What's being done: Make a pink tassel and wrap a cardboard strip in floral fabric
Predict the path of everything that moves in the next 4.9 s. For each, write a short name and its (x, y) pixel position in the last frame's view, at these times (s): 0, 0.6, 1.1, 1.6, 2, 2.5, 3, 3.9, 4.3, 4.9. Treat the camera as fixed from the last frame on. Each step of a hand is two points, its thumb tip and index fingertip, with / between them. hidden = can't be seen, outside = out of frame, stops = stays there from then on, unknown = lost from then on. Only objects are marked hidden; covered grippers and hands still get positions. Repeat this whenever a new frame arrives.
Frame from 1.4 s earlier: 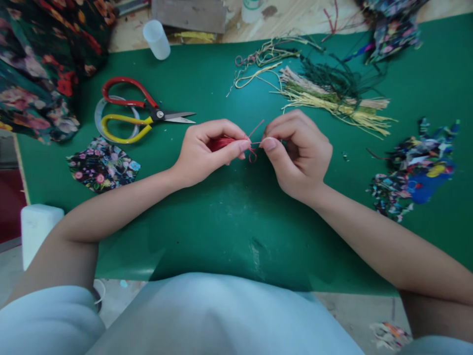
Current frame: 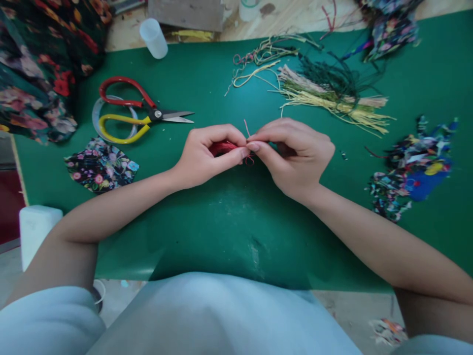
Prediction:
left hand: (262, 153)/(245, 155) (255, 142)/(246, 148) (255, 142)/(246, 147) (253, 140)/(245, 147) (254, 141)/(243, 150) (254, 145)/(246, 152) (256, 153)/(244, 157) (263, 153)/(243, 156) stops
right hand: (243, 142)/(245, 145) (248, 141)/(245, 137) (251, 142)/(265, 131) (252, 138)/(249, 142) (245, 141)/(248, 142) (250, 138)/(247, 138) (245, 143)/(248, 148) (249, 143)/(249, 144) (252, 143)/(247, 146) (255, 143)/(254, 150)

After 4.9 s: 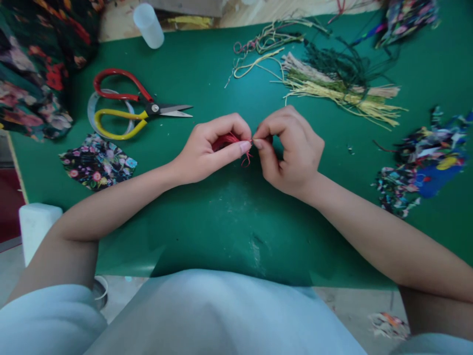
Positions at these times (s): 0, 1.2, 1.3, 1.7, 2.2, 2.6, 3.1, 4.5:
left hand: (263, 146)/(244, 148) (252, 131)/(242, 138) (251, 130)/(241, 138) (254, 132)/(240, 140) (261, 140)/(244, 145) (258, 141)/(245, 148) (259, 140)/(242, 146) (259, 144)/(245, 148)
right hand: (256, 137)/(255, 145) (261, 129)/(257, 128) (259, 129)/(257, 137) (262, 133)/(267, 137) (254, 128)/(258, 136) (252, 131)/(262, 121) (252, 137)/(249, 140) (256, 143)/(256, 128)

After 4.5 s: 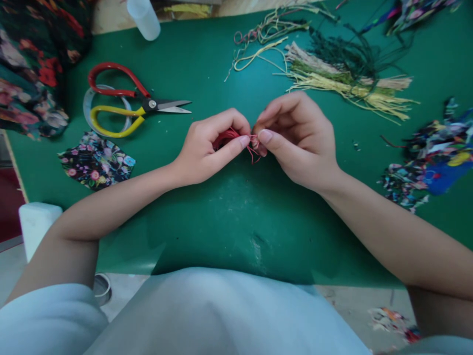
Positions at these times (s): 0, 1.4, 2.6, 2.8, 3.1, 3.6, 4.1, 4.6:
left hand: (260, 141)/(246, 144) (257, 135)/(244, 143) (260, 142)/(245, 146) (263, 148)/(245, 147) (262, 143)/(246, 148) (257, 130)/(245, 142) (256, 126)/(246, 140) (250, 114)/(242, 135)
right hand: (257, 139)/(257, 123) (254, 129)/(249, 139) (253, 134)/(249, 140) (254, 137)/(246, 143) (253, 144)/(245, 144) (257, 135)/(256, 136) (258, 133)/(255, 144) (261, 136)/(264, 148)

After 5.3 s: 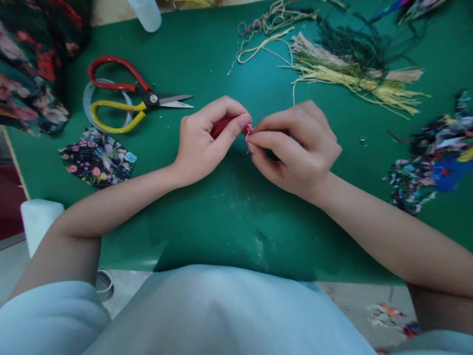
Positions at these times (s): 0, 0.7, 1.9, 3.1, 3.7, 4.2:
pink thread tassel: (232, 126) (227, 151) (215, 209) (214, 208) (213, 205) (214, 204)
left hand: (256, 111)/(247, 126) (253, 134)/(248, 147) (232, 209)/(229, 211) (232, 209)/(227, 211) (229, 206)/(226, 214) (231, 202)/(226, 210)
right hand: (249, 139)/(247, 143) (243, 188)/(250, 178) (233, 212)/(234, 214) (225, 221)/(227, 220) (234, 211)/(228, 224) (233, 209)/(230, 221)

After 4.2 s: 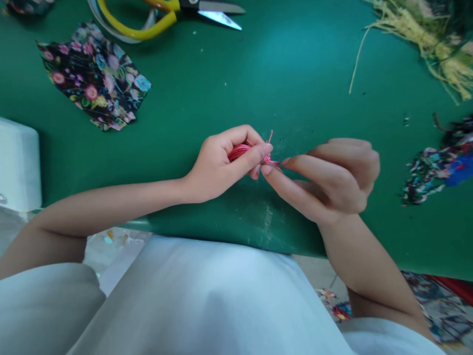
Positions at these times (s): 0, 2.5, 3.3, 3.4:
pink thread tassel: (248, 153) (245, 146) (252, 167) (253, 168)
left hand: (284, 143)/(260, 162) (284, 122)/(257, 157) (283, 123)/(262, 157) (289, 118)/(264, 160)
right hand: (267, 163)/(264, 175) (259, 163)/(247, 172) unknown

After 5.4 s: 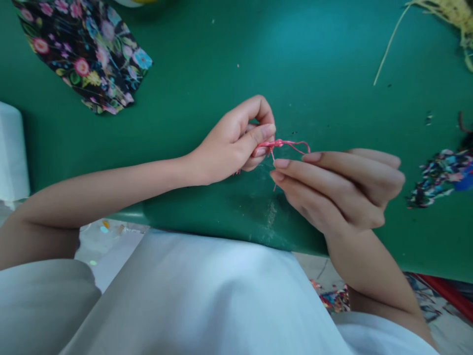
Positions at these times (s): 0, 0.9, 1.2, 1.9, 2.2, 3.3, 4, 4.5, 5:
pink thread tassel: (265, 146) (263, 138) (265, 138) (269, 151) (271, 153) (264, 163) (275, 160) (275, 155) (285, 171)
left hand: (303, 118)/(265, 130) (282, 112)/(263, 123) (288, 114)/(266, 124) (303, 118)/(274, 132) (303, 121)/(276, 136) (281, 112)/(261, 126) (295, 169)/(281, 150) (286, 170)/(293, 138) (296, 156)/(287, 160)
right hand: (274, 176)/(275, 182) (288, 159)/(286, 168) (283, 147)/(291, 157) (288, 154)/(289, 157) (279, 159)/(285, 170) (277, 170)/(283, 186) (295, 164)/(305, 177) (300, 148)/(308, 163) (299, 172)/(308, 188)

